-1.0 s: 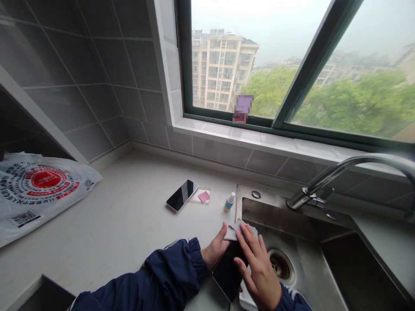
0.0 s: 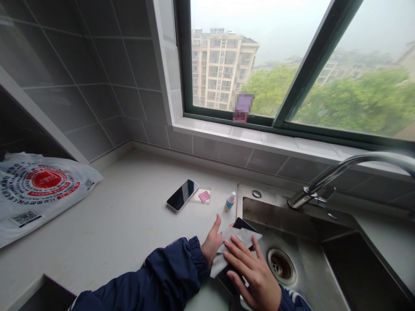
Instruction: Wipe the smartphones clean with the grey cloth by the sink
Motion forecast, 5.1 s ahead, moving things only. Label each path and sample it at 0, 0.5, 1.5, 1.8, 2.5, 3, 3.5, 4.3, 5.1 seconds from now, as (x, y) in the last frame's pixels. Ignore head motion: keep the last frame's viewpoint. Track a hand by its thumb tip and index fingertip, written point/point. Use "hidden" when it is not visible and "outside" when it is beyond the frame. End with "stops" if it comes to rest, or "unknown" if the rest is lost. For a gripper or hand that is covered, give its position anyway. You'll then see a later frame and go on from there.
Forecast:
grey cloth: (233, 244) (238, 235) (242, 233) (243, 232) (233, 259) (228, 251) (237, 238) (252, 233) (255, 251)
black square-cornered smartphone: (235, 255) (231, 252) (233, 260) (232, 263) (228, 245) (231, 243) (232, 261) (235, 260) (201, 201)
left hand: (220, 215)/(248, 227) (222, 216)/(242, 218) (224, 220)/(250, 230) (225, 221)/(251, 230) (215, 213)/(244, 222) (214, 212)/(242, 221) (220, 217)/(247, 227) (227, 223)/(248, 230) (206, 193)/(199, 179)
right hand: (233, 271)/(224, 253) (245, 253)/(239, 235) (234, 260)/(231, 236) (237, 257)/(234, 234) (242, 288)/(231, 269) (226, 295)/(217, 270) (235, 267)/(228, 244) (258, 237)/(254, 231) (259, 237)/(254, 234)

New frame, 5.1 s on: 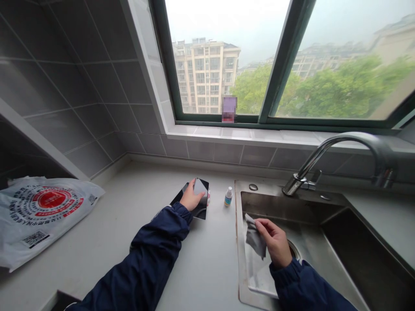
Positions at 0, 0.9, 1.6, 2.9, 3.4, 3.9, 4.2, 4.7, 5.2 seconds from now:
grey cloth: (255, 237) (254, 238) (253, 240) (254, 235) (251, 231) (232, 230) (232, 229) (232, 224) (237, 225)
pink-edged rounded smartphone: (181, 195) (181, 195) (180, 197) (209, 218) (227, 244) (230, 244) (231, 243) (232, 242) (239, 244)
left hand: (205, 192)/(197, 180) (207, 190)/(202, 185) (202, 189)/(197, 182) (209, 209)/(218, 208) (222, 219)/(236, 219) unknown
right hand: (257, 223)/(253, 222) (255, 225)/(252, 225) (253, 226)/(251, 225) (255, 223)/(252, 215) (257, 220)/(254, 211) (233, 255)/(227, 230) (234, 251)/(226, 230) (232, 252)/(227, 228) (234, 248)/(229, 227)

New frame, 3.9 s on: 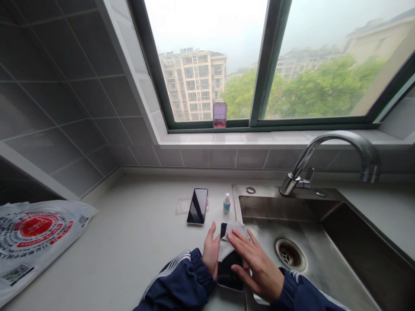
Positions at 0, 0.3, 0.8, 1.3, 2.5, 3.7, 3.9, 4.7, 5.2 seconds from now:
right hand: (236, 266)/(227, 239) (237, 261)/(227, 240) (235, 262)/(227, 237) (237, 258)/(229, 236) (237, 264)/(227, 242) (235, 256)/(226, 236) (237, 254)/(228, 232) (229, 269)/(221, 243) (233, 256)/(228, 232)

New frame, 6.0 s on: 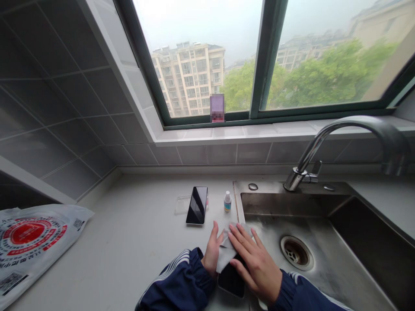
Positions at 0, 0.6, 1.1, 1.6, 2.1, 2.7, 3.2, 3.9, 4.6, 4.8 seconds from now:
grey cloth: (231, 245) (231, 257) (232, 263) (231, 255) (231, 253) (231, 262) (233, 251) (234, 246) (232, 248) (235, 244)
right hand: (233, 264)/(226, 237) (235, 268)/(225, 247) (233, 278)/(222, 261) (231, 273)/(224, 243) (233, 269)/(225, 242) (233, 276)/(222, 252) (235, 265)/(227, 240) (237, 259)/(229, 236) (234, 265)/(227, 238) (237, 258)/(230, 234)

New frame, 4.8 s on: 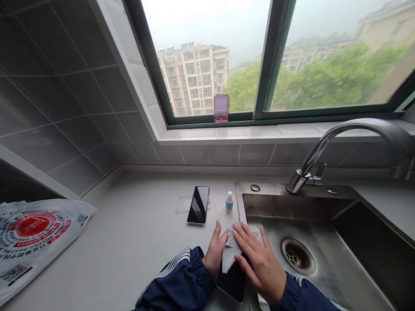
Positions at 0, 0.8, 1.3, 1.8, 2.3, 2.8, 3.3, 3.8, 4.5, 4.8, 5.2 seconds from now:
grey cloth: (236, 244) (236, 246) (233, 250) (233, 250) (235, 247) (232, 255) (234, 246) (233, 252) (233, 249) (233, 248) (237, 245)
right hand: (238, 258)/(231, 234) (238, 259)/(231, 234) (236, 264)/(229, 237) (236, 265)/(229, 238) (237, 261)/(230, 235) (236, 269)/(227, 241) (237, 263)/(231, 235) (236, 265)/(229, 237) (236, 264)/(230, 235) stops

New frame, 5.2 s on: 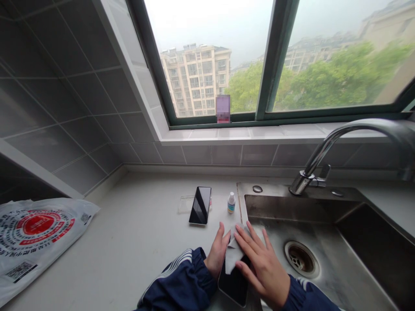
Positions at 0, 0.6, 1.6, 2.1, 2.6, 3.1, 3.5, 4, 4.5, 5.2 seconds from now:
grey cloth: (239, 246) (238, 247) (235, 254) (240, 248) (237, 259) (242, 249) stops
right hand: (239, 263)/(233, 235) (239, 264)/(233, 235) (237, 268)/(231, 237) (239, 265)/(232, 237) (237, 271)/(228, 242) (242, 256)/(235, 234) (241, 256)/(236, 231) (242, 256)/(237, 230) (242, 254)/(239, 231) (239, 258)/(237, 231)

